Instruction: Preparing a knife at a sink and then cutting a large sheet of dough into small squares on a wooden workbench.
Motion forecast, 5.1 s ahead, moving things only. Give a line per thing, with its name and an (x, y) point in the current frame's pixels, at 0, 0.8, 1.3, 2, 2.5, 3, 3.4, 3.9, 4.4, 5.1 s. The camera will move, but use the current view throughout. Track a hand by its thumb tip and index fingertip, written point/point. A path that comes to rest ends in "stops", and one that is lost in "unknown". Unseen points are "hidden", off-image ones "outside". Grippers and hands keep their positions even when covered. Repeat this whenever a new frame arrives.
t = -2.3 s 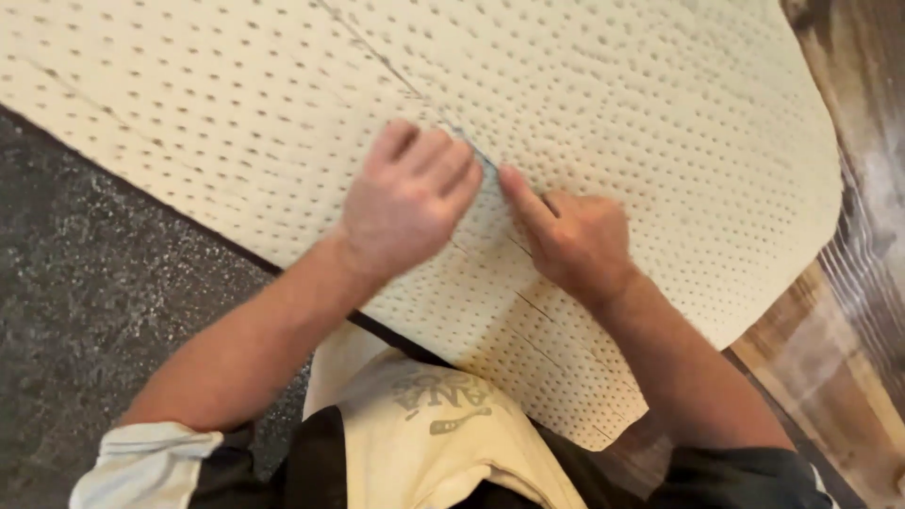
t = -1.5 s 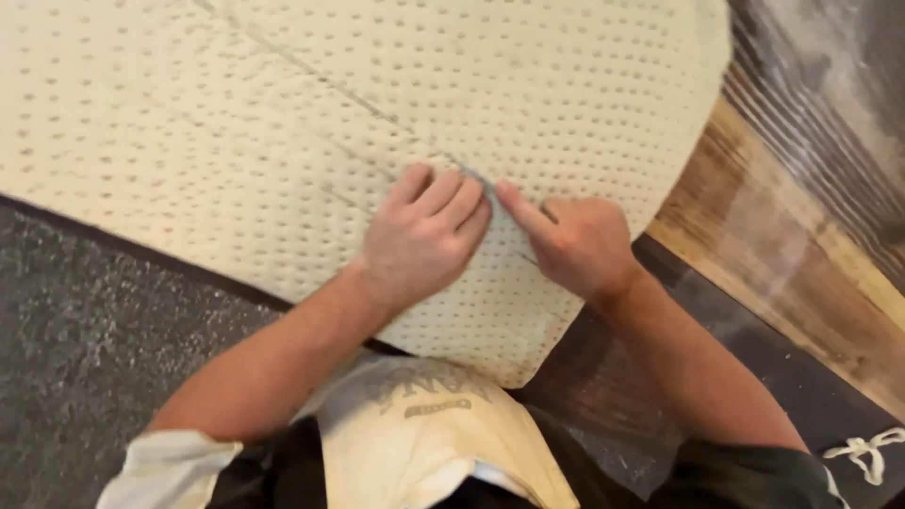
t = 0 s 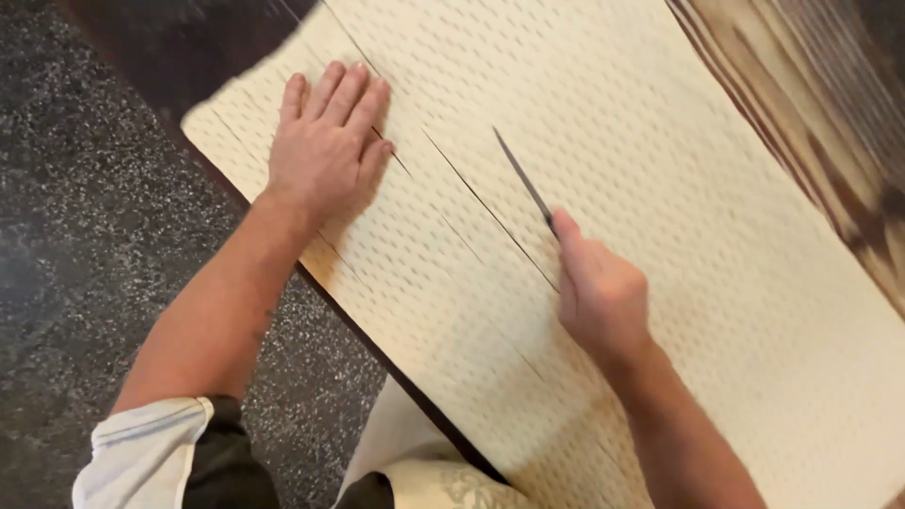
thin knife with black handle: (540, 205) (404, 19) (403, 18) (536, 187) (612, 280) (686, 374) (726, 434) (775, 502) outside (475, 53)
left hand: (403, 143)/(392, 82) (393, 117)/(382, 55) (385, 6)/(368, 6) (489, 148)/(490, 139) (572, 265)/(573, 255) (661, 374)/(659, 365) (747, 484)/(750, 474) outside (720, 505)/(728, 503) (417, 92)/(399, 15)
right hand: (583, 253)/(564, 218) (439, 70)/(413, 25) (431, 58)/(411, 29) (575, 225)/(548, 196) (649, 325)/(623, 289) (714, 418)/(697, 385) (756, 470)/(740, 441) outside outside (515, 106)/(494, 65)

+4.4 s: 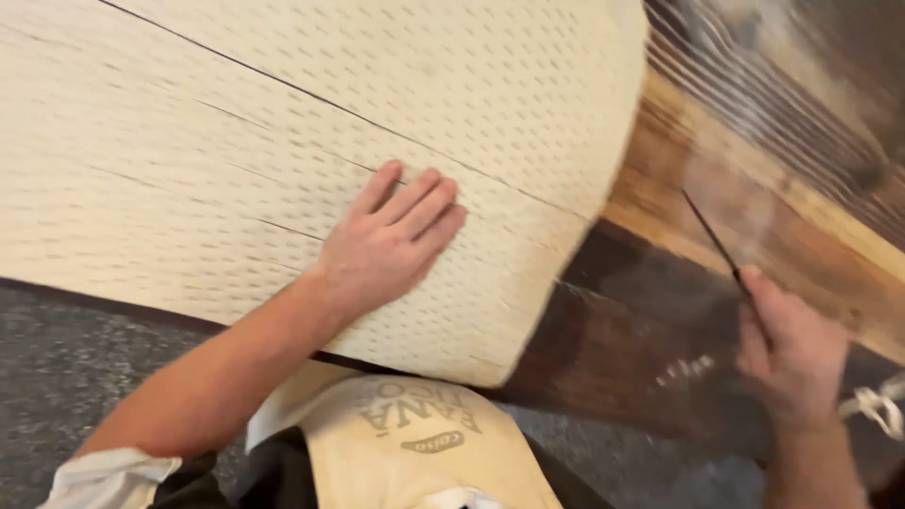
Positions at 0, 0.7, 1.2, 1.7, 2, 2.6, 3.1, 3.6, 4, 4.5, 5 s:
thin knife with black handle: (725, 256) outside outside outside outside outside outside outside (344, 28) (317, 51) (325, 63)
left hand: (449, 222)/(458, 216) outside outside outside outside outside outside outside (313, 33)/(314, 28) (304, 76)/(304, 75) (249, 64)/(243, 59)
right hand: (753, 304)/(750, 274) outside outside outside outside outside outside (292, 4)/outside (410, 69)/(359, 33) (389, 80)/(335, 43) (399, 87)/(340, 54)

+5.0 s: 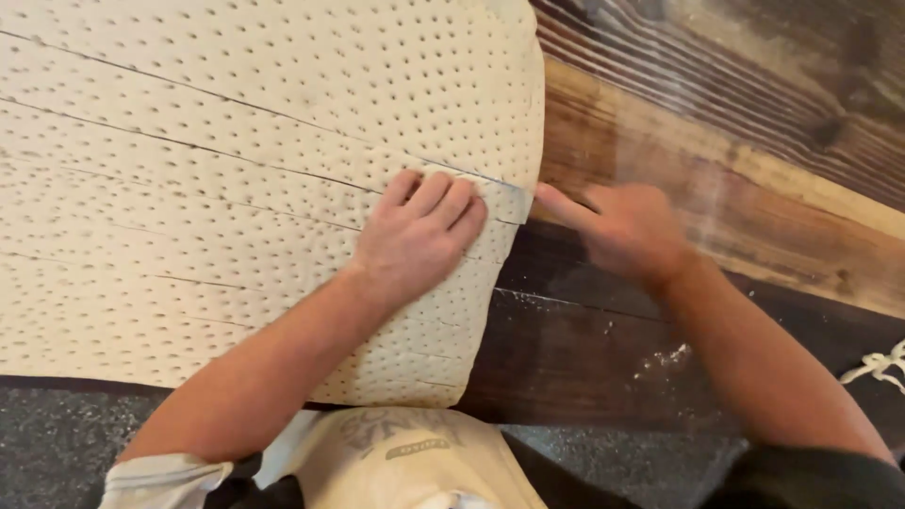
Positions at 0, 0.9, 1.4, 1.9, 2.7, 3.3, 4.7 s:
thin knife with black handle: (519, 194) (487, 123) outside outside outside (399, 30) (720, 236)
left hand: (481, 211)/(475, 205) (237, 51)/outside outside outside outside (362, 49)/(364, 30) (728, 266)/(733, 252)
right hand: (578, 215)/(537, 191) (534, 170)/(509, 132) outside outside outside (456, 69)/(408, 29) (771, 284)/(743, 244)

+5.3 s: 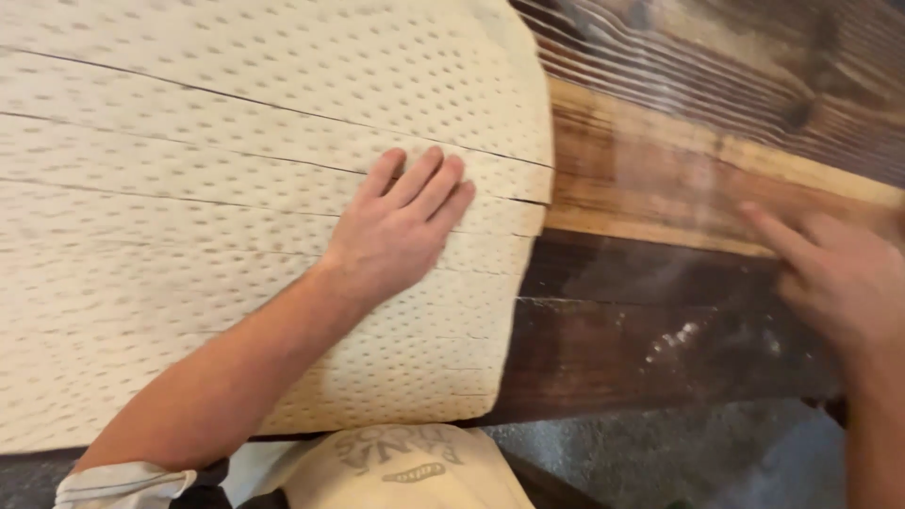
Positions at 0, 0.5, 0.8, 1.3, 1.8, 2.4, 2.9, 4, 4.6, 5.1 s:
thin knife with black handle: (733, 201) (79, 51) outside outside outside outside outside (418, 74) (513, 105) (686, 127)
left hand: (443, 200)/(464, 183) outside outside outside outside outside outside (366, 92)/(367, 76) (512, 141)/(520, 129) (400, 178)/(409, 107)
right hand: (794, 266)/(748, 206) (191, 99)/(106, 53) outside outside outside outside outside (486, 100)/(430, 69) (568, 132)/(525, 106) (711, 171)/(702, 132)

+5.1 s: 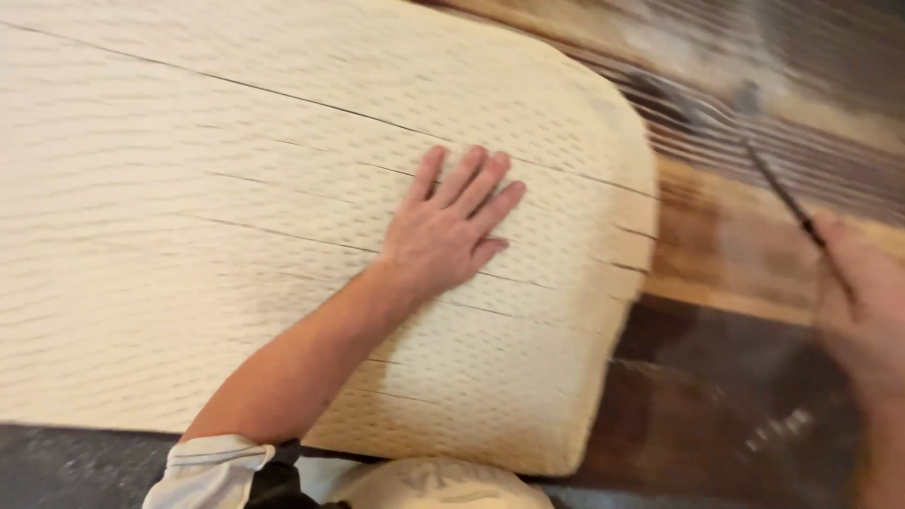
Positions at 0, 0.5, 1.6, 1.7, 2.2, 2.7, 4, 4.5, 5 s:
thin knife with black handle: (797, 213) (87, 8) outside outside outside outside (400, 68) (521, 131) (518, 130)
left hand: (503, 244)/(520, 186) outside outside outside outside outside (342, 100)/(350, 72) (473, 151)/(488, 118) (513, 168)/(516, 153)
right hand: (826, 260)/(815, 219) (171, 50)/(106, 8) outside outside outside (162, 3)/outside (455, 105)/(410, 67) (580, 143)/(532, 126) (584, 142)/(543, 119)

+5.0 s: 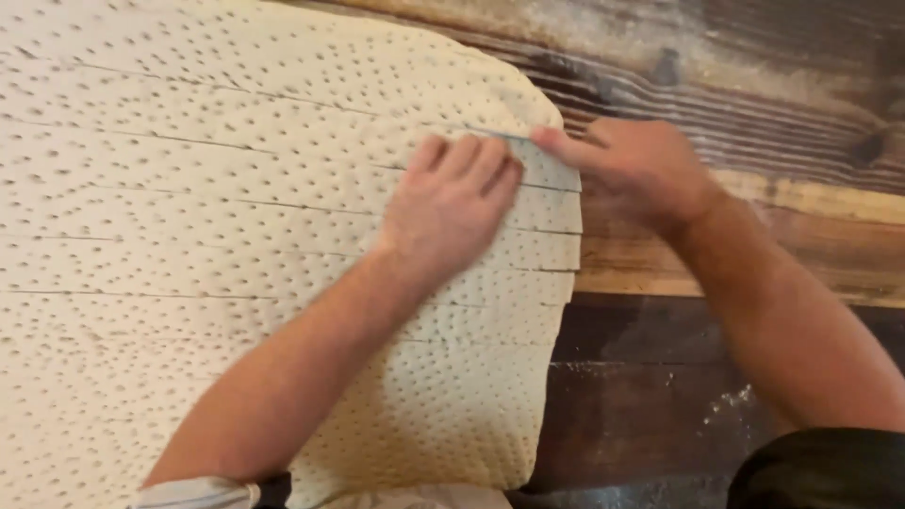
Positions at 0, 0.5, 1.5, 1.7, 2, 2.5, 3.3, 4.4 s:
thin knife with black handle: (519, 137) (716, 172) outside outside outside outside outside (382, 62)
left hand: (512, 185)/(515, 168) (448, 95)/(459, 99) outside outside outside outside outside (298, 76)/(295, 51)
right hand: (594, 147)/(547, 125) (776, 221)/(732, 167) outside outside outside outside (170, 8)/outside (445, 79)/(391, 57)

